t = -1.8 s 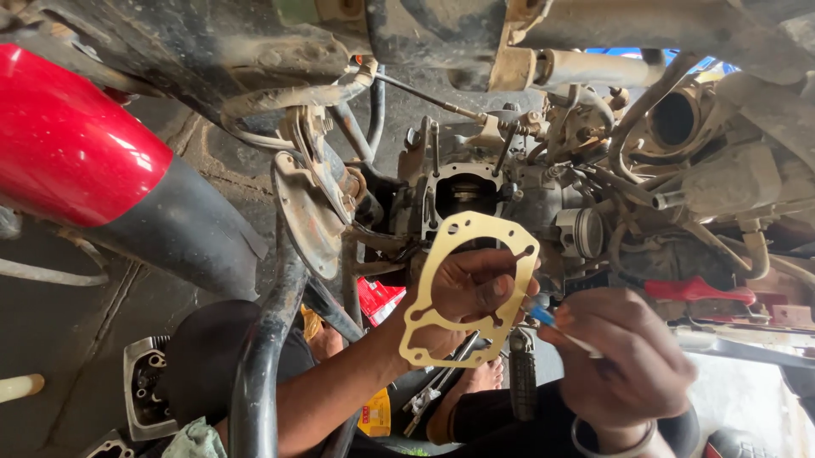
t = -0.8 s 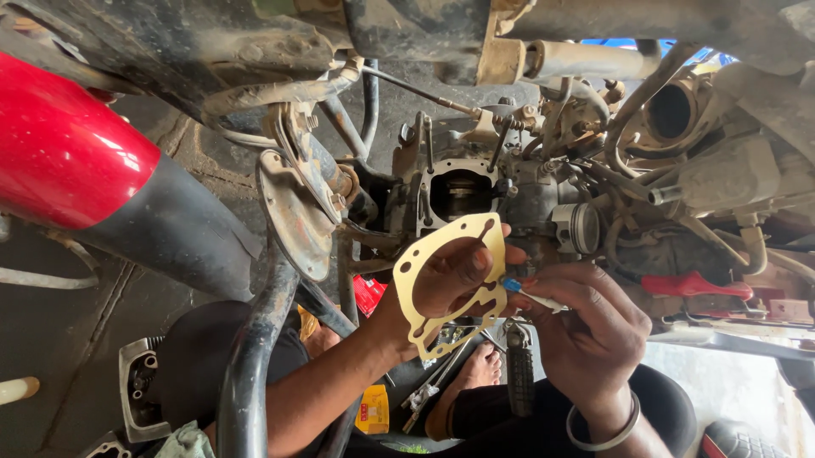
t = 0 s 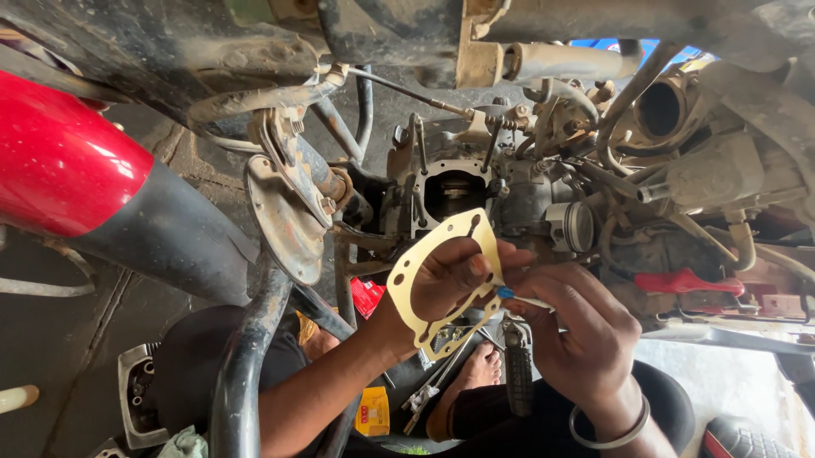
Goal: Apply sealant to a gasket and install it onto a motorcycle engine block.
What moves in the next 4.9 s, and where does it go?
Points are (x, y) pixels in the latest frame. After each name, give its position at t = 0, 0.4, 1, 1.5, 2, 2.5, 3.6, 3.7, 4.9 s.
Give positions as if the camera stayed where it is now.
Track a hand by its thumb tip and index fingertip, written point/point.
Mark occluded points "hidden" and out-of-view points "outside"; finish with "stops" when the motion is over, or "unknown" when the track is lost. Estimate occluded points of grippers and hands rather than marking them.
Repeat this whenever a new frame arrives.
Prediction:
pale yellow engine gasket: (447, 284) (455, 291) (453, 278) (464, 279) (461, 274) (462, 276) (455, 266) (455, 266) (416, 250)
small blue and white sealant tube: (521, 299) (532, 296) (526, 281) (542, 278) (558, 279) (555, 287) (539, 291) (538, 290) (605, 268)
left hand: (481, 259)/(509, 251) (493, 268)/(520, 254) (482, 247)/(510, 236) (493, 247)/(520, 227) (506, 247)/(532, 240) (501, 248)/(529, 240) (493, 242)/(526, 238) (493, 242)/(526, 237) (449, 220)/(498, 208)
right hand: (525, 289)/(521, 281) (527, 289)/(539, 282) (546, 283)/(530, 267) (560, 281)/(551, 262) (573, 278)/(572, 262) (576, 292)/(568, 273) (550, 288)/(547, 278) (549, 288)/(544, 278) (602, 276)/(613, 261)

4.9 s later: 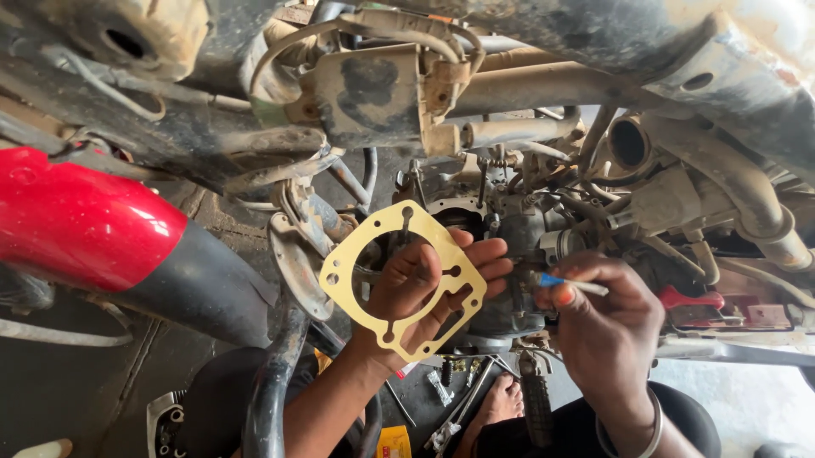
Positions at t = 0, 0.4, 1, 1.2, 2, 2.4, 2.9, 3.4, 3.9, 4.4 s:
pale yellow engine gasket: (401, 280) (419, 293) (435, 297) (436, 298) (428, 291) (434, 297) (432, 295) (430, 295) (427, 293) (434, 297)
small blue and white sealant tube: (568, 284) (532, 301) (505, 319) (504, 319) (502, 318) (510, 313) (508, 314) stops
left hand: (426, 253)/(469, 239) (441, 269)/(477, 247) (459, 272)/(492, 255) (460, 273)/(493, 256) (451, 264)/(483, 247) (457, 272)/(488, 254) (456, 267)/(490, 254) (455, 268)/(487, 255) (453, 265)/(483, 251) (457, 269)/(488, 257)
right hand: (566, 291)/(574, 277) (522, 305)/(536, 297) (508, 315)/(511, 306) (504, 318)/(510, 308) (506, 315)/(510, 307) (522, 314)/(516, 303) (524, 313)/(514, 302) (517, 308)/(513, 302) (514, 323)/(506, 308) (519, 318)/(509, 305)

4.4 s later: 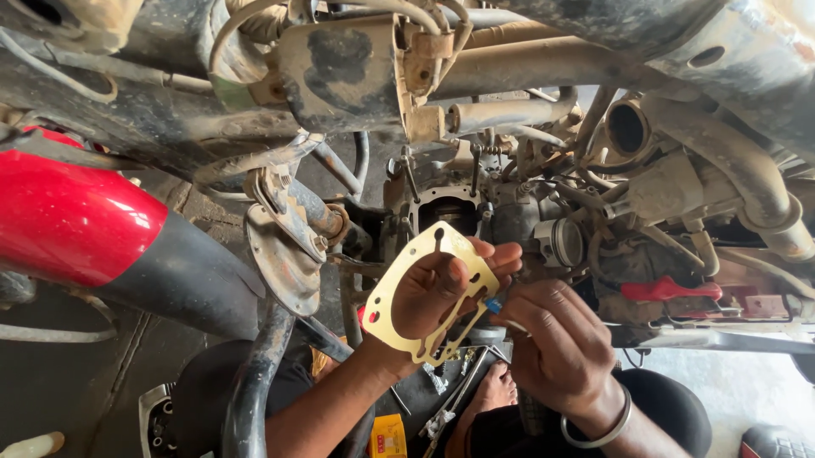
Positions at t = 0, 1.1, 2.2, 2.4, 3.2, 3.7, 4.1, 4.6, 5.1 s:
pale yellow engine gasket: (430, 293) (407, 276) (422, 287) (420, 286) (419, 286) (418, 283) (419, 285) (409, 280) (418, 295)
small blue and white sealant tube: (503, 314) (529, 303) (505, 309) (492, 318) (470, 337) (480, 319) (469, 332) (465, 342) (455, 351)
left hand: (456, 264)/(488, 251) (430, 248)/(468, 233) (450, 260)/(479, 241) (446, 258)/(475, 239) (445, 257)/(475, 242) (442, 255)/(471, 239) (447, 258)/(473, 240) (431, 246)/(470, 239) (438, 260)/(476, 253)
right hand: (519, 316)/(510, 303) (519, 306)/(531, 293) (500, 307)/(507, 298) (496, 317)/(495, 305) (491, 341)/(477, 321) (477, 316)/(483, 307) (490, 333)/(475, 321) (471, 337)/(468, 331) (473, 347)/(456, 337)

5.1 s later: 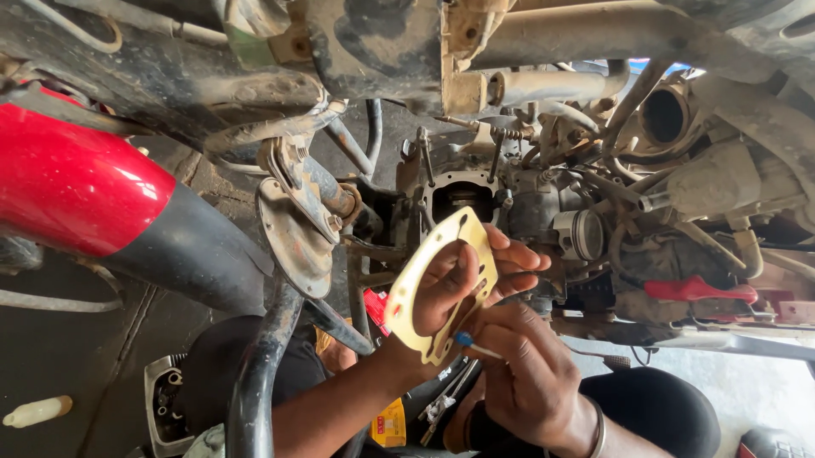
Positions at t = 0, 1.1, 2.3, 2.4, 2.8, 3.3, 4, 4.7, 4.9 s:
pale yellow engine gasket: (441, 285) (435, 281) (452, 287) (445, 282) (442, 280) (437, 278) (459, 293) stops
small blue and white sealant tube: (475, 345) (464, 357) (457, 374) (450, 377) (451, 374) (458, 364) (460, 373) (477, 358) (462, 369)
left hand: (465, 249)/(504, 244) (454, 240)/(504, 251) (468, 249)/(507, 257) (454, 242)/(498, 248) (453, 239)/(499, 246) (451, 235)/(500, 253) (479, 257)/(512, 263) (492, 270)/(514, 252) (487, 259)/(514, 249)
right hand: (493, 342)/(478, 331) (479, 350)/(470, 340) (476, 367)/(472, 368) (465, 373)/(462, 372) (472, 373)/(464, 369) (475, 358)/(472, 358) (485, 361)/(479, 366) (483, 348)/(483, 346) (478, 359)/(476, 361)

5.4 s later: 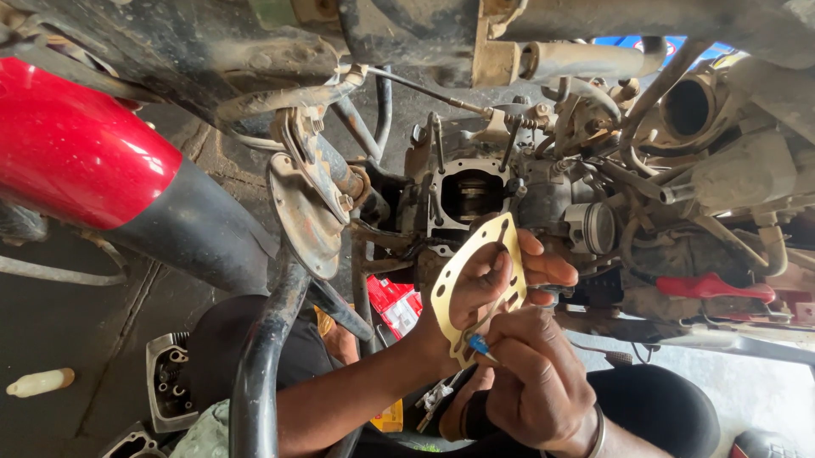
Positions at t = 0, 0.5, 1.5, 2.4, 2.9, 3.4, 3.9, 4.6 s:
pale yellow engine gasket: (478, 288) (478, 287) (440, 269) (423, 257) (429, 259) (443, 266) (453, 274) (455, 277)
small blue and white sealant tube: (481, 346) (485, 343) (533, 341) (512, 316) (531, 309) (523, 320) (540, 319) (544, 316)
left hand: (504, 259)/(536, 251) (500, 255)/(537, 249) (468, 228)/(498, 240) (452, 213)/(484, 217) (455, 218)/(491, 217) (469, 224)/(505, 221) (480, 242)/(515, 240) (481, 238)/(518, 245)
right hand: (496, 337)/(499, 338) (501, 335)/(503, 335) (557, 340)/(565, 331) (520, 318)/(499, 313) (536, 313)/(511, 307) (527, 322)/(513, 316) (553, 320)/(527, 314) (559, 322)/(531, 314)

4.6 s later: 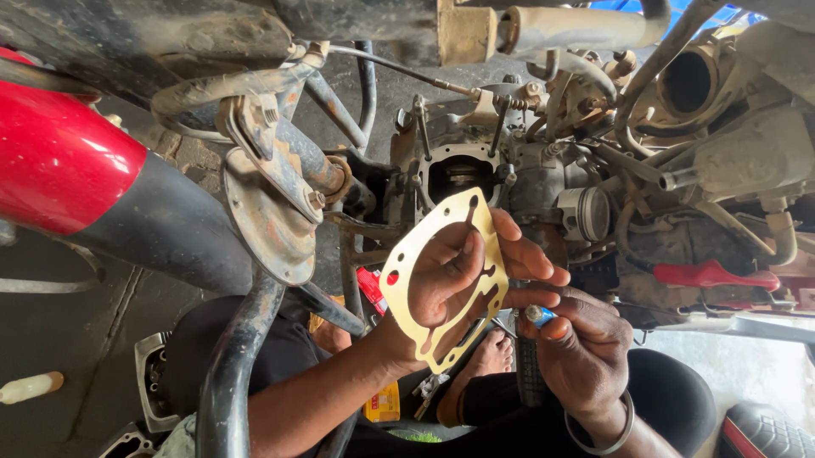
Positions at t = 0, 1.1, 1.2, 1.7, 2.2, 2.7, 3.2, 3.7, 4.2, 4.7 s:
pale yellow engine gasket: (444, 277) (438, 268) (439, 269) (443, 281) (453, 284) (457, 286) (491, 279) (441, 284) (459, 300) (464, 283)
small blue and white sealant tube: (541, 316) (518, 359) (515, 364) (530, 328) (531, 325) (529, 324) (607, 286) (555, 276) (534, 289) (506, 328)
left hand: (471, 235)/(511, 242) (462, 222)/(502, 221) (463, 223)/(503, 224) (470, 242)/(511, 238) (478, 247)/(517, 242) (478, 245)/(517, 244) (473, 239)/(502, 234) (460, 246)/(490, 248) (474, 259)/(497, 251) (473, 237)/(495, 222)
right hand: (556, 322)/(527, 313) (529, 362)/(482, 375) (523, 364)/(488, 382) (530, 332)/(511, 347) (530, 330)/(513, 344) (526, 327)/(513, 341) (612, 295)/(574, 276) (561, 283)/(528, 283) (529, 297)/(519, 282) (511, 333)/(495, 331)

